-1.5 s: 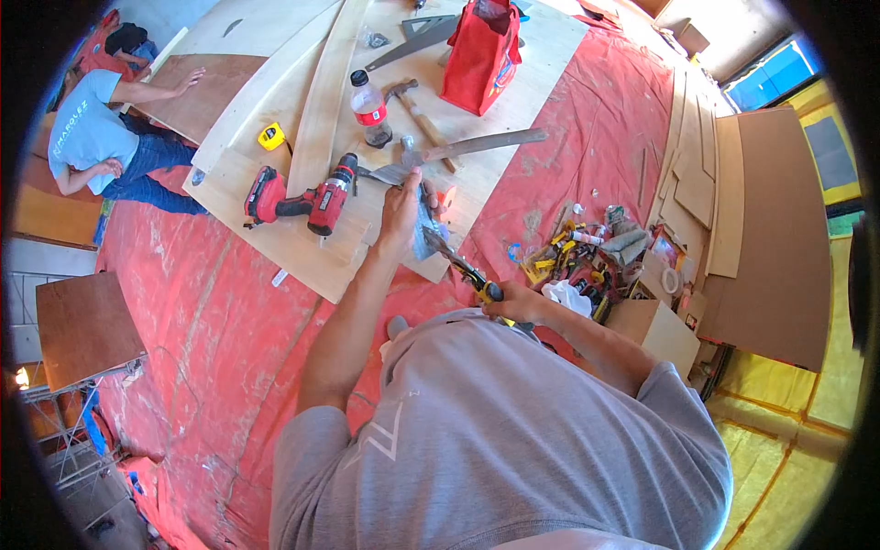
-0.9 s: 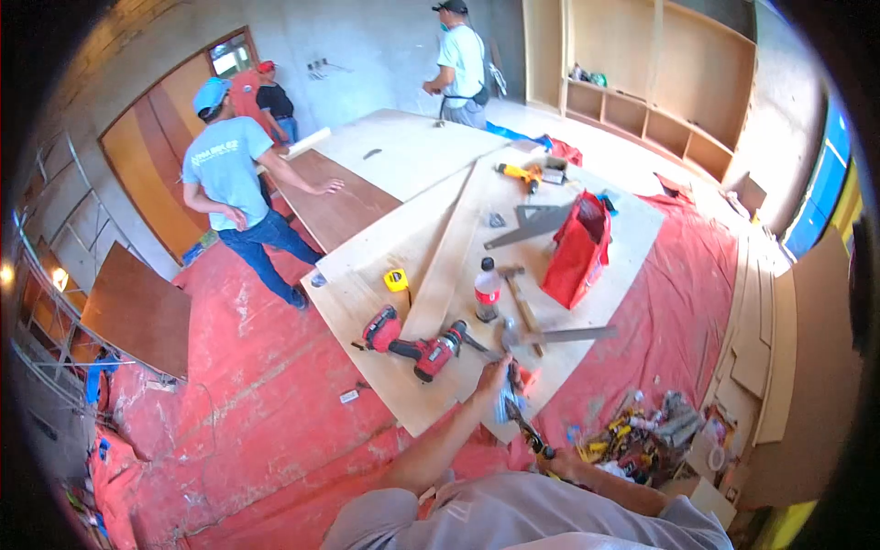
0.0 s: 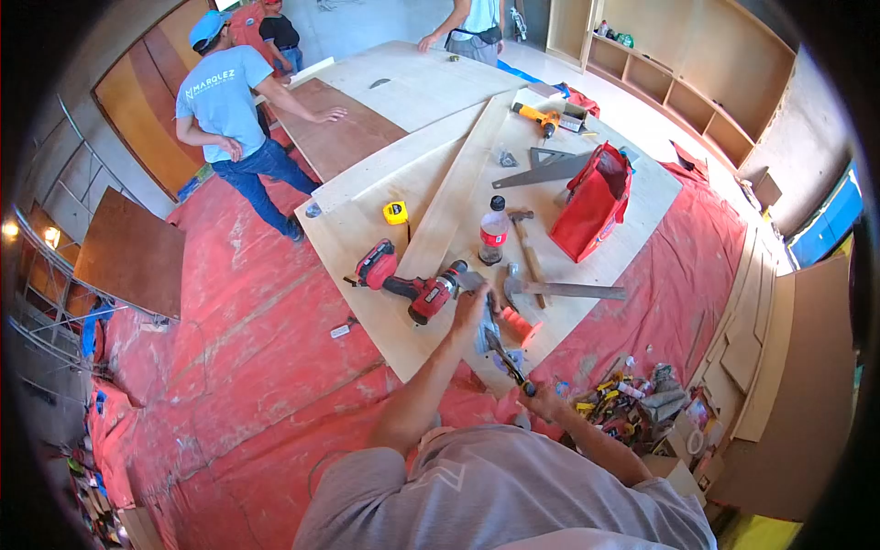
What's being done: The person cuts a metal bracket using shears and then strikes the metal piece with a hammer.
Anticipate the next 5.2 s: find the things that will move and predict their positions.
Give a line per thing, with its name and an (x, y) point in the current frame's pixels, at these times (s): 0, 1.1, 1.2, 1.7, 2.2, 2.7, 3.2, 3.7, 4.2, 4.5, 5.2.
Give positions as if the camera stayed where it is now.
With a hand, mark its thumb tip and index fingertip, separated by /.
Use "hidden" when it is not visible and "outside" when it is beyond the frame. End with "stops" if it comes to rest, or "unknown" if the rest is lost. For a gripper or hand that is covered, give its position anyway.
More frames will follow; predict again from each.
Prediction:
bent galvanized metal bracket: (485, 319) (423, 331) (437, 327) (452, 315) (433, 315) (436, 318) (476, 331) (500, 337) (468, 317) (467, 316) (470, 323)
yellow and black metal shears: (516, 373) (483, 373) (493, 375) (498, 365) (483, 356) (485, 361) (517, 374) (527, 391) (527, 396) (530, 387) (535, 371)
left hand: (488, 281)/(492, 299) (409, 288)/(419, 307) (424, 283)/(435, 304) (449, 272)/(455, 294) (426, 275)/(433, 295) (430, 276)/(435, 296) (473, 290)/(475, 311) (511, 294)/(508, 313) (451, 269)/(460, 289) (444, 266)/(459, 289) (449, 281)/(470, 305)
right hand: (518, 396)/(525, 399) (497, 399)/(497, 387) (504, 403)/(503, 389) (507, 391)/(502, 367) (491, 378)/(496, 370) (496, 379)/(502, 373) (524, 394)/(531, 388) (530, 412)/(536, 414) (533, 419)/(538, 401) (541, 409)/(551, 376) (549, 396)/(567, 361)

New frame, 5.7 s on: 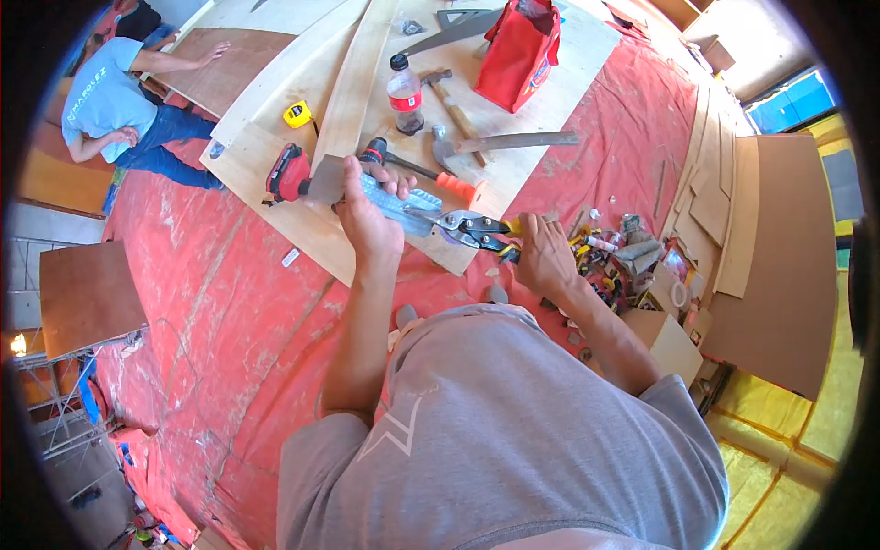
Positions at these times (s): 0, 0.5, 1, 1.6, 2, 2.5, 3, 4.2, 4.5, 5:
bent galvanized metal bracket: (386, 201) (400, 211) (399, 216) (387, 196) (364, 211) (349, 209) (345, 173) (359, 198) (375, 191) (377, 176)
yellow and black metal shears: (488, 234) (483, 245) (492, 272) (499, 258) (476, 256) (492, 273) (465, 267) (464, 268) (467, 267) (474, 257)
left hand: (343, 160)/(375, 179) (364, 162)/(384, 181) (381, 154)/(394, 179) (370, 170)/(382, 164) (351, 177)/(349, 176) (322, 170)/(316, 160) (289, 161)/(302, 151) (336, 153)/(351, 147) (363, 156)/(362, 145) (356, 141)/(365, 134)
right hand: (515, 246)/(522, 224) (505, 263)/(513, 244) (500, 305)/(504, 299) (512, 294)/(522, 261) (491, 292)/(496, 242) (510, 320)/(483, 269) (492, 318)/(466, 289) (484, 315)/(469, 291) (486, 309)/(466, 291) (486, 298)/(469, 276)

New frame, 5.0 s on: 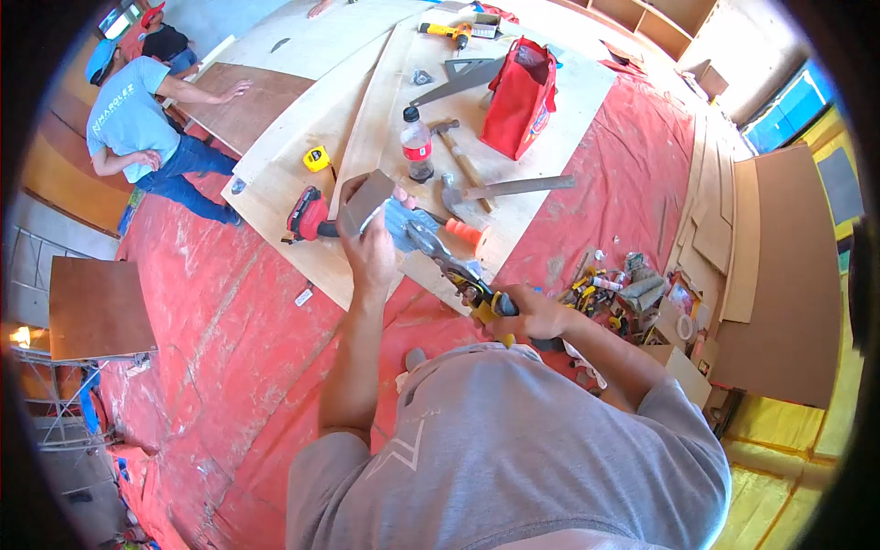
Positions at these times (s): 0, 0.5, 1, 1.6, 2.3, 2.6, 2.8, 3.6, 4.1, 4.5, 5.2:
bent galvanized metal bracket: (393, 219) (400, 226) (407, 224) (422, 229) (405, 230) (405, 236) (396, 234) (383, 224) (385, 226) (370, 249) (375, 334)
yellow and black metal shears: (478, 293) (485, 286) (486, 291) (496, 294) (488, 290) (491, 293) (485, 294) (495, 293) (495, 299) (503, 301) (425, 275)
left hand: (376, 187)/(384, 182) (385, 193)/(389, 187) (392, 189)/(398, 184) (400, 180)/(417, 180) (398, 178)/(407, 185) (399, 175)/(399, 189) (389, 175)/(389, 192) (360, 167)/(370, 188) (358, 168)/(368, 191) (342, 217)/(353, 217) (350, 314)/(351, 309)
right hand: (489, 329)/(474, 310) (508, 320)/(497, 302) (503, 329)/(489, 311) (513, 331)/(494, 313) (508, 331)/(491, 307) (509, 334)/(492, 302) (514, 328)/(494, 284) (521, 333)/(501, 293) (519, 341)/(496, 310) (515, 329)/(507, 300) (437, 299)/(443, 253)

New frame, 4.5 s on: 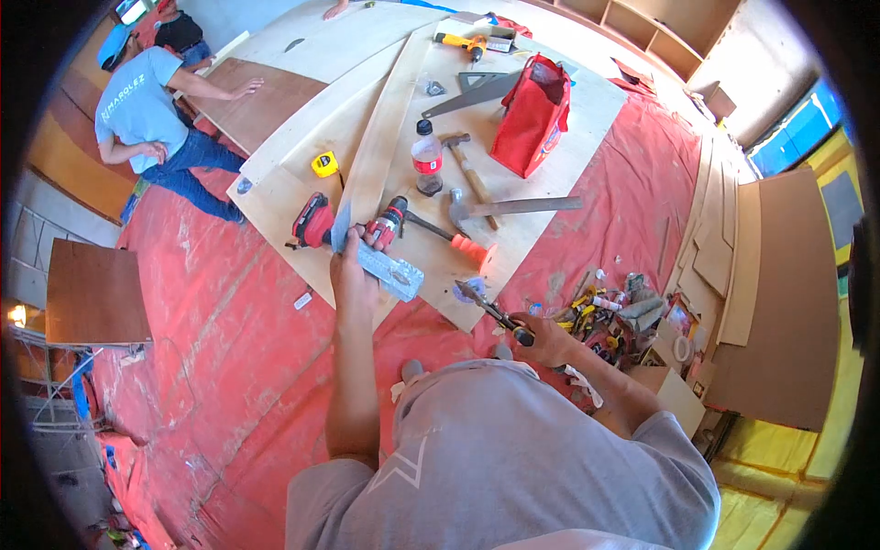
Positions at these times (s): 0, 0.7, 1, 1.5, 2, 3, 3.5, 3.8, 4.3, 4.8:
bent galvanized metal bracket: (377, 263) (375, 346) (379, 356) (426, 314) (433, 307) (414, 279) (409, 305) (456, 293) (455, 325) (455, 328)
yellow and black metal shears: (506, 322) (428, 290) (431, 289) (441, 248) stops
large claw hammer with dark handle: (503, 208) (503, 208) (503, 208) (503, 208) (503, 208) (515, 215) (518, 272) (520, 293) (516, 289) (498, 293)
left hand: (350, 229)/(361, 230) (352, 325)/(353, 319) (355, 335)/(356, 327) (432, 313)/(422, 310) (439, 304)/(429, 297) (407, 276)/(405, 259) (388, 295)/(390, 287) (448, 298)/(439, 278) (420, 318)/(449, 312) (442, 352)/(437, 334)
right hand: (517, 350)/(510, 320) (439, 315)/(448, 269) (439, 322)/(445, 274) (460, 278)/(463, 243) (483, 253)/(486, 229) (499, 227)/(492, 206) (499, 273)/(498, 274) (496, 297)/(501, 298) (495, 308)/(499, 306) (480, 305)/(481, 296)

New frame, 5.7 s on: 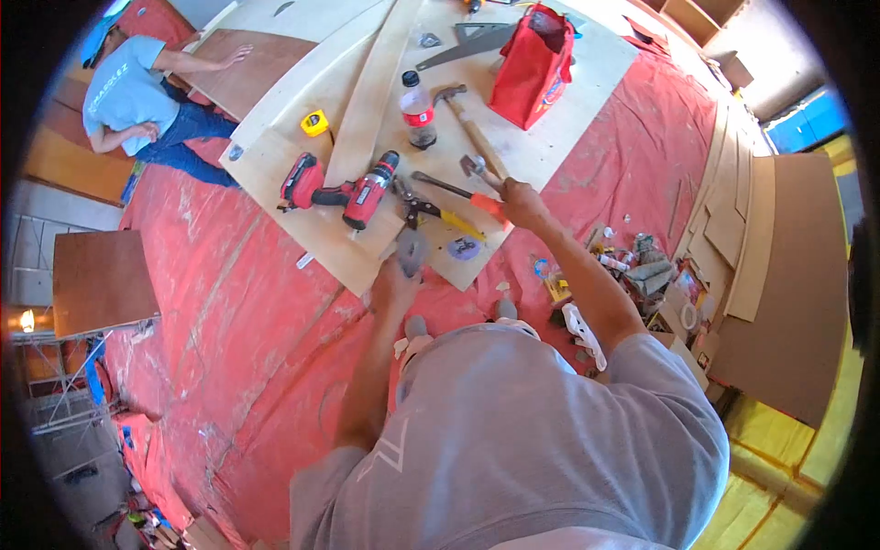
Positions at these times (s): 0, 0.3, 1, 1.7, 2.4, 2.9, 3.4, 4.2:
bent galvanized metal bracket: (410, 253) (414, 239) (393, 223) (442, 232) (484, 241) (481, 230) (423, 189) (391, 223)
large claw hammer with dark handle: (512, 198) (504, 206) (519, 219) (535, 242) (557, 261) (561, 281) (524, 233) (511, 233)
orange-handled chisel: (473, 198) (473, 198) (473, 198) (473, 198) (533, 247) (535, 260) (496, 231) (459, 249)
left hand: (419, 271)/(399, 259) (423, 257)/(406, 250) (389, 238)/(378, 224) (436, 257)/(418, 229) (472, 249)/(468, 228) (501, 246)/(489, 239) (421, 213)/(400, 171) (412, 232)/(397, 226)
right hand: (498, 201)/(505, 196) (498, 207)/(510, 199) (514, 220)/(522, 216) (516, 240)/(529, 230) (543, 260)/(551, 250) (545, 281)/(541, 274) (509, 238)/(506, 227) (499, 241)/(496, 231)

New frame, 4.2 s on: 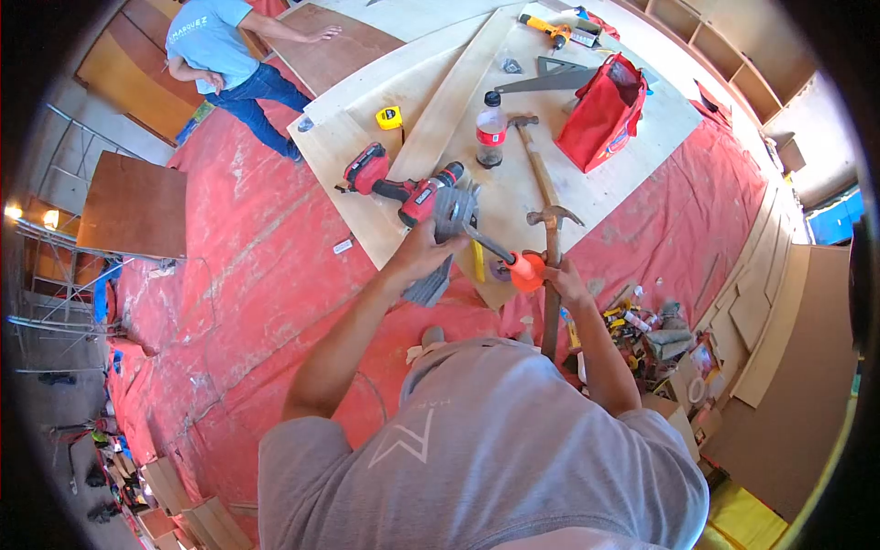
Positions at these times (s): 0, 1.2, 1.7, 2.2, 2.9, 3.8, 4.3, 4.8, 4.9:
bent galvanized metal bracket: (448, 227) (504, 191) (510, 201) (533, 210) (528, 217) (530, 219) (497, 197) (524, 211) (524, 211)
large claw hammer with dark handle: (553, 265) (535, 262) (533, 259) (559, 255) (607, 243) (560, 243) (541, 245) stops
orange-handled chisel: (513, 261) (529, 233) (525, 237) (559, 240) (542, 239) (559, 250) (541, 246) (548, 254) (548, 255)
left hand: (466, 239)/(453, 232) (495, 210)/(489, 186) (493, 219)/(492, 190) (528, 232)/(516, 197) (532, 233)/(513, 201) (535, 242)/(515, 209) (499, 223)/(491, 206) (509, 231)/(511, 208) (509, 230)/(510, 206)
right hand: (540, 270)/(539, 260) (524, 254)/(529, 242) (519, 255)/(533, 239) (542, 242)/(548, 234) (588, 245)/(591, 205) (538, 237)/(548, 217) (520, 231)/(531, 216) stops

